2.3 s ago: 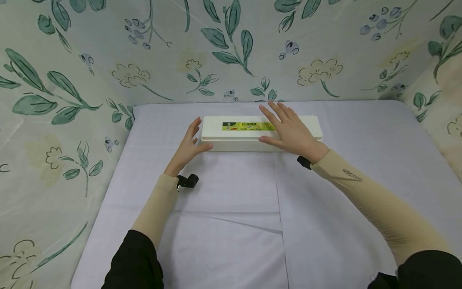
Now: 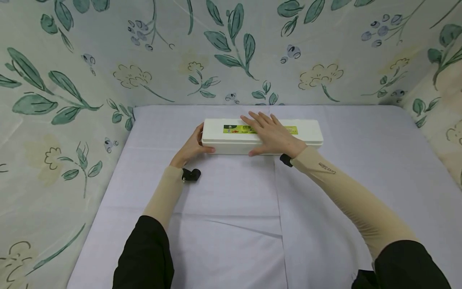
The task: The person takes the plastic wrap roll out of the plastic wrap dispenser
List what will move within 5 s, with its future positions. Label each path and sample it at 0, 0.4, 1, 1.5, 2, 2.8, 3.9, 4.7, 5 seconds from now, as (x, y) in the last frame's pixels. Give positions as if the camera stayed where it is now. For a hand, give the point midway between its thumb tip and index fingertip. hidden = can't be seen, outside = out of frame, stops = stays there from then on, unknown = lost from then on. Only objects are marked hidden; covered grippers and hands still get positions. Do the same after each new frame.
white dispenser lid with green label: (262, 131) (262, 131) (262, 131) (263, 131) (262, 131) (263, 125) (263, 125) (271, 121) (278, 121)

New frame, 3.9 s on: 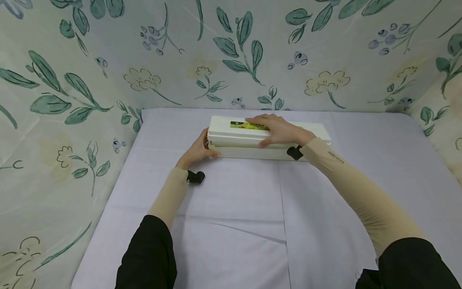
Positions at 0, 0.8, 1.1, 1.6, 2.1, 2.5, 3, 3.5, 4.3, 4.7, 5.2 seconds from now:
white dispenser lid with green label: (269, 129) (277, 126) (284, 126) (298, 126) (317, 128) (327, 130) (340, 131) (353, 134) (380, 141) (389, 145) (397, 150)
right hand: (256, 133) (264, 129) (270, 129) (284, 128) (301, 129) (309, 132) (321, 131) (332, 132) (356, 136) (365, 138) (374, 142)

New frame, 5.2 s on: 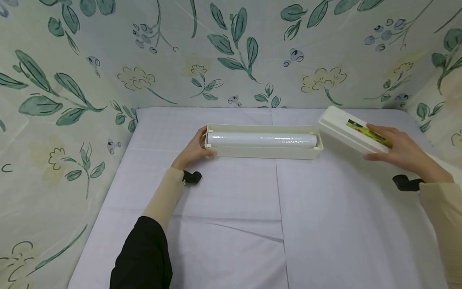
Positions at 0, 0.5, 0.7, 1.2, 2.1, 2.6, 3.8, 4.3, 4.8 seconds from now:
white dispenser lid with green label: (393, 147) (397, 153) (398, 155) (396, 162) (391, 168) stops
right hand: (371, 139) (376, 145) (378, 147) (377, 153) (375, 155) (371, 144) (323, 125) (301, 126) (281, 127)

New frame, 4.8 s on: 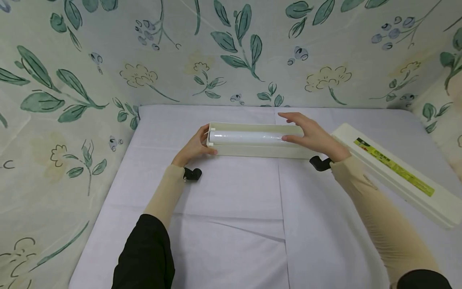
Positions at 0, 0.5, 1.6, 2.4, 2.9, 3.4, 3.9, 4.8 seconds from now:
plastic wrap roll: (265, 139) (265, 139) (265, 139) (265, 138) (265, 138) (265, 133) (269, 131) (282, 134)
right hand: (285, 126) (272, 130) (260, 136) (256, 137) (256, 137) (256, 132) (259, 130) (272, 131)

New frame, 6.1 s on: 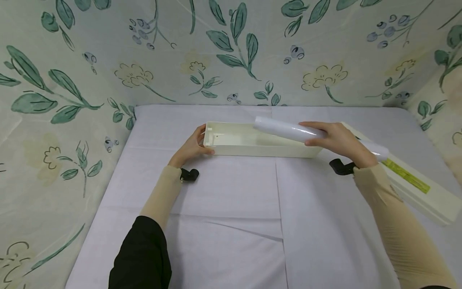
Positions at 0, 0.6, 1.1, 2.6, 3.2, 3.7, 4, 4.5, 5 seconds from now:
plastic wrap roll: (320, 137) (339, 143) (360, 151) (394, 176) (389, 182) (382, 185) stops
right hand: (307, 133) (326, 137) (345, 143) (384, 162) (379, 170) (373, 173) (370, 175) (371, 171) (371, 167)

